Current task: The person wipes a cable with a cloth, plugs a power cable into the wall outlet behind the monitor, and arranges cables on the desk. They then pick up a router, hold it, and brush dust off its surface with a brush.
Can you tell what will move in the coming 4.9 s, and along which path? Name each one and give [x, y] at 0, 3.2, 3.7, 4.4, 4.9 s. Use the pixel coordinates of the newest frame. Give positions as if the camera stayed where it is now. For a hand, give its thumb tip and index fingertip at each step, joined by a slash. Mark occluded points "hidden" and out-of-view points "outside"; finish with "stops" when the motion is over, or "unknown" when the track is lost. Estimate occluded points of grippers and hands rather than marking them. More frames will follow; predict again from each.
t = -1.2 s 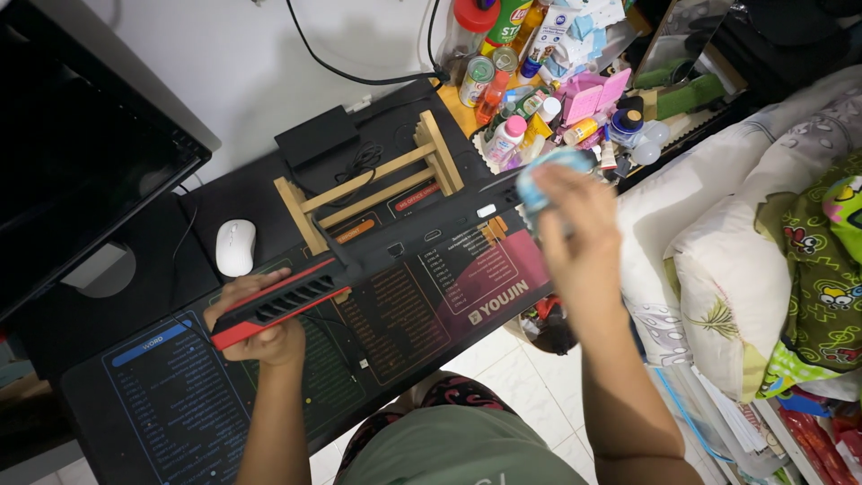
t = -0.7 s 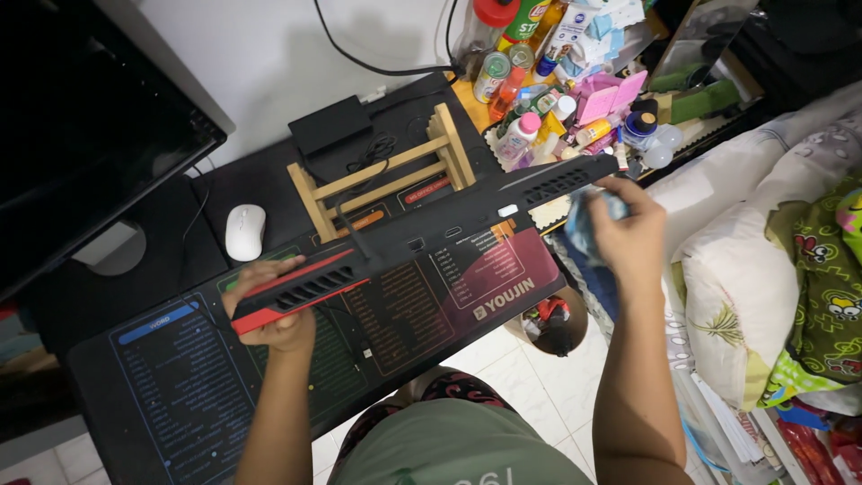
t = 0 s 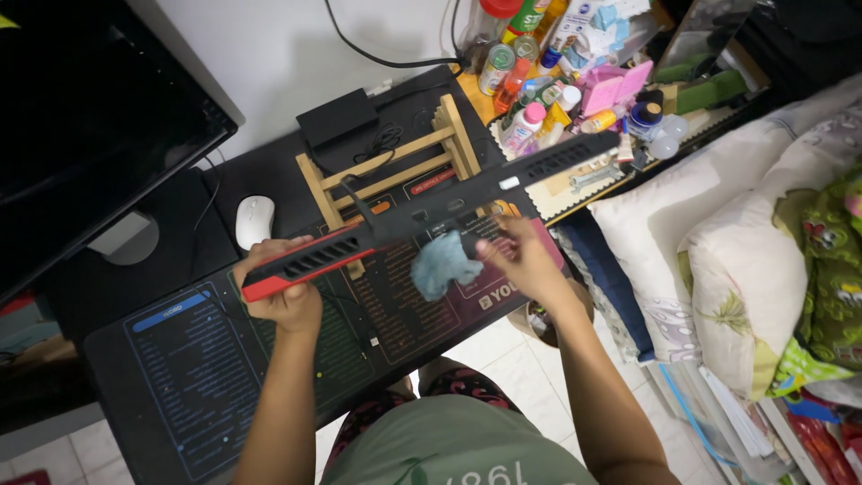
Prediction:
black and red laptop: [431, 213] hidden hidden [410, 178] [377, 171]
orange-handled paintbrush: hidden hidden hidden [699, 381] [507, 306]
right hand: [479, 250]/[494, 220] outside outside [777, 372]/[749, 364] [523, 312]/[516, 297]

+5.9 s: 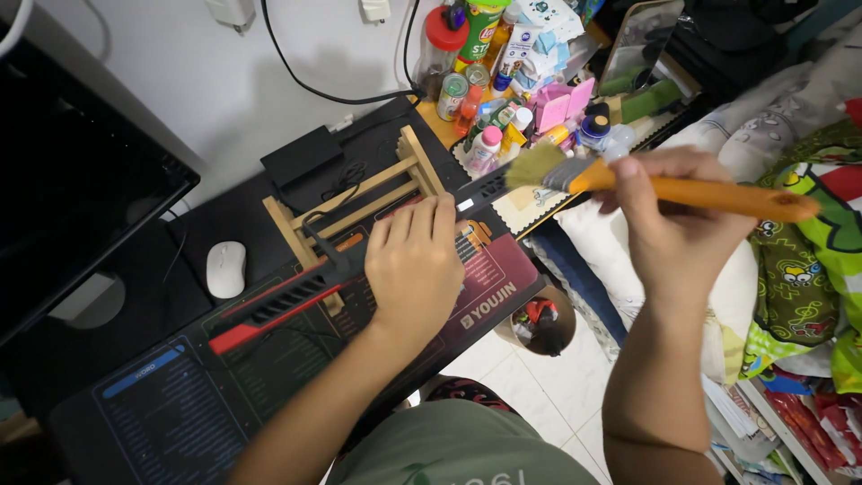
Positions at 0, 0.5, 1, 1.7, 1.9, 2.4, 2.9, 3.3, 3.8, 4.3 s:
black and red laptop: [370, 256] [372, 256] [377, 253] [396, 224] [382, 232] [372, 243] [363, 248] [358, 251] [411, 225] [391, 212]
orange-handled paintbrush: [653, 187] [591, 204] [592, 205] [525, 140] [525, 139] [483, 253] [499, 233] [475, 250] [310, 322] [427, 270]
left hand: [460, 222]/[447, 200] [454, 224]/[447, 199] [454, 226]/[450, 202] [424, 265]/[387, 227] [330, 300]/[258, 270] [316, 298]/[259, 283] [316, 298]/[261, 288] [316, 297]/[261, 287] [324, 283]/[199, 292] [313, 271]/[245, 258]
right hand: [629, 164]/[637, 172] [584, 156]/[599, 180] [587, 160]/[601, 179] [511, 120]/[510, 133] [509, 118]/[511, 132] [465, 213]/[462, 241] [466, 198]/[467, 233] [459, 214]/[457, 247] [268, 301]/[300, 314] [394, 244]/[404, 261]

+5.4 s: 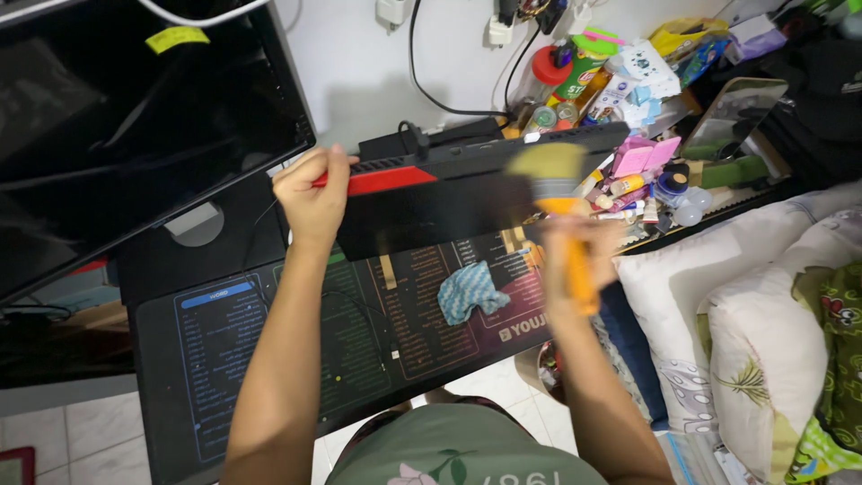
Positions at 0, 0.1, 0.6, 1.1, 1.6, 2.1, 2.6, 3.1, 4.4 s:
black and red laptop: [458, 186] [453, 187] [452, 189] [455, 184] [478, 189] [453, 190] [447, 196] [445, 193] [446, 189]
orange-handled paintbrush: [566, 222] [567, 223] [522, 230] [648, 202] [619, 166] [657, 207] [651, 231] [605, 233] [577, 243]
left hand: [340, 143]/[347, 162] [338, 144]/[348, 161] [332, 144]/[343, 161] [327, 144]/[338, 162] [353, 147]/[357, 159] [526, 197]/[522, 147] [518, 197]/[514, 147] [515, 194]/[514, 147] [518, 191]/[518, 153]
right hand: [550, 226]/[551, 223] [540, 230]/[550, 240] [550, 222]/[557, 235] [634, 197]/[640, 215] [608, 159]/[607, 147] [638, 195]/[649, 180] [630, 222]/[637, 224] [604, 225]/[602, 234] [593, 231]/[596, 237]

